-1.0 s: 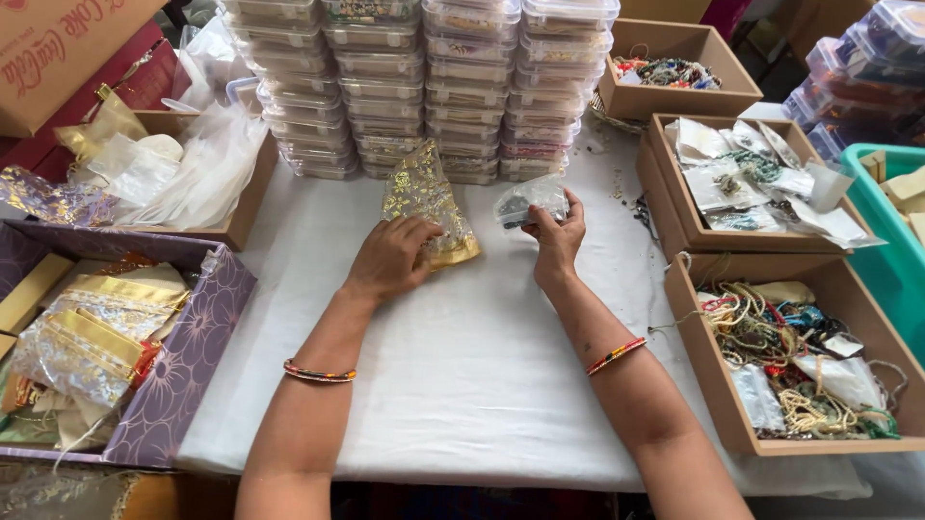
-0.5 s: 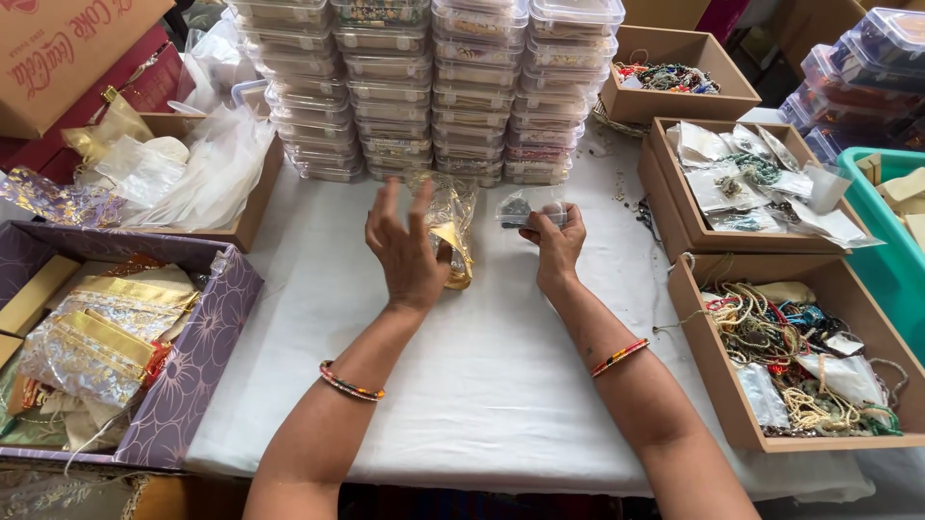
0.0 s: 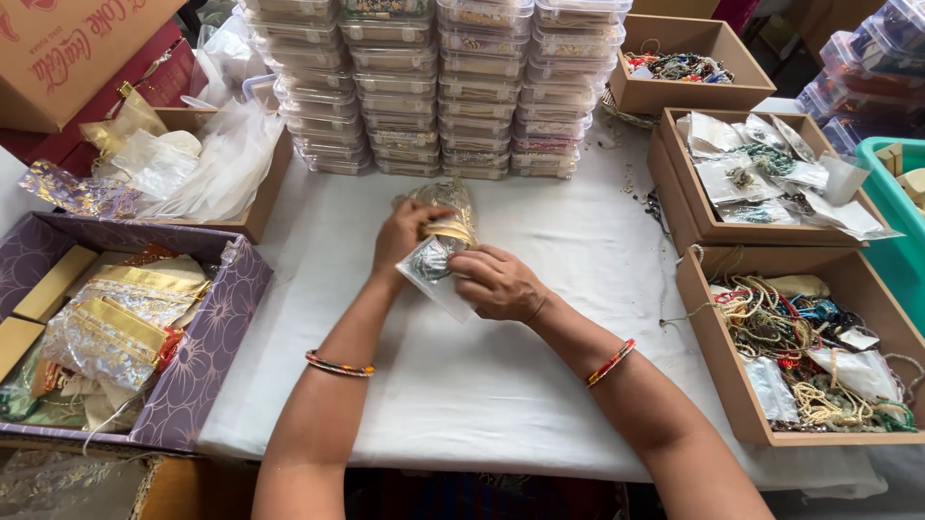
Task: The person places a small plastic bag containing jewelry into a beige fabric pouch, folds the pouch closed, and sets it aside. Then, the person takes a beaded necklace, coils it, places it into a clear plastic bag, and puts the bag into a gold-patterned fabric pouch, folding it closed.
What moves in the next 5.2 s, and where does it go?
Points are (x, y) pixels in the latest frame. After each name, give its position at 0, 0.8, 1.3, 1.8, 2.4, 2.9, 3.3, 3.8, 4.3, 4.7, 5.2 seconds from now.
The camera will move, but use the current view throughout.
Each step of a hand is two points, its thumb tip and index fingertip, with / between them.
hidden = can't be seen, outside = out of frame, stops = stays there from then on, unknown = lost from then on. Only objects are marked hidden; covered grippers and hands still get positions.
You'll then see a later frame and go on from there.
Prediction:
gold-patterned fabric pouch: (445, 211) (435, 212) (461, 214) (475, 222) (472, 224) (490, 249) (480, 247) (482, 236) (527, 192) (510, 235) (494, 220)
left hand: (449, 243)/(448, 214) (454, 253)/(466, 220) (460, 255)/(473, 235) (499, 273)/(521, 245) (500, 289)/(521, 263) (467, 251)/(465, 233) (459, 257)/(463, 246) (461, 230)/(452, 224) (473, 240)/(478, 204) (463, 223)/(469, 213) (445, 207)/(450, 194)
right hand: (471, 271)/(473, 277) (473, 267)/(472, 266) (478, 264)/(471, 254) (473, 233)/(457, 217) (506, 234)/(492, 221) (489, 278)/(479, 246) (486, 307)/(494, 281) (494, 262)/(489, 261) (540, 118)/(533, 120) (565, 198)/(560, 189) (535, 212)/(536, 201)

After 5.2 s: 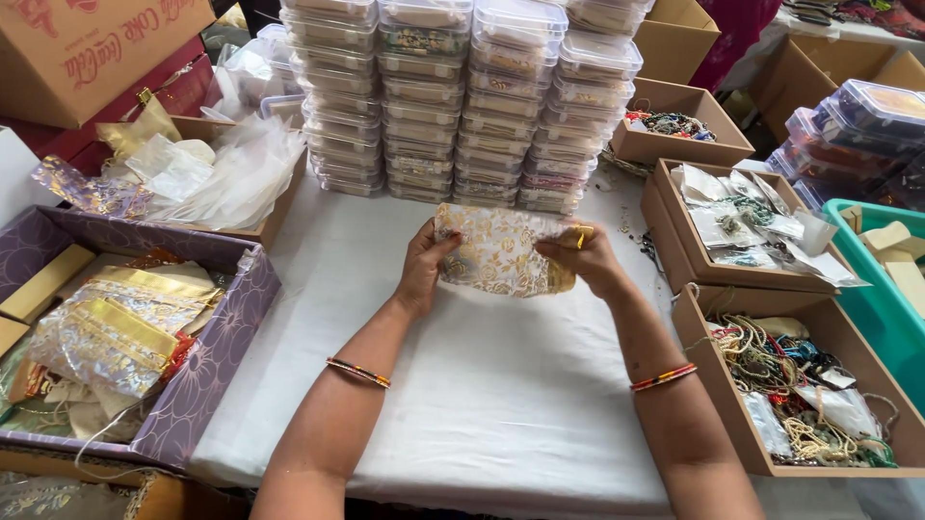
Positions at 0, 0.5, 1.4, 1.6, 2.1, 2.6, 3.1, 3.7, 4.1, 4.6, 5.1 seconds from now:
gold-patterned fabric pouch: (504, 251) (505, 251) (512, 267) (520, 265) (521, 225) (504, 240) (502, 278) (501, 248) (503, 260) (480, 268) (485, 262)
left hand: (460, 236)/(464, 223) (467, 259)/(470, 243) (450, 262)/(470, 262) (461, 250)/(479, 259) (484, 263)/(469, 230) (486, 262)/(487, 259) (483, 269)/(484, 263) (468, 257)/(477, 260) (491, 276)/(489, 247) (477, 264)/(472, 233) (474, 254)/(473, 254)
right hand: (544, 246)/(545, 236) (542, 253)/(541, 240) (550, 249)/(547, 250) (561, 240)/(552, 238) (515, 251)/(492, 253) (506, 264)/(497, 254) (511, 276)/(497, 262) (504, 271)/(499, 253) (510, 255)/(504, 248) (502, 279)/(496, 271) (496, 271)/(500, 260)

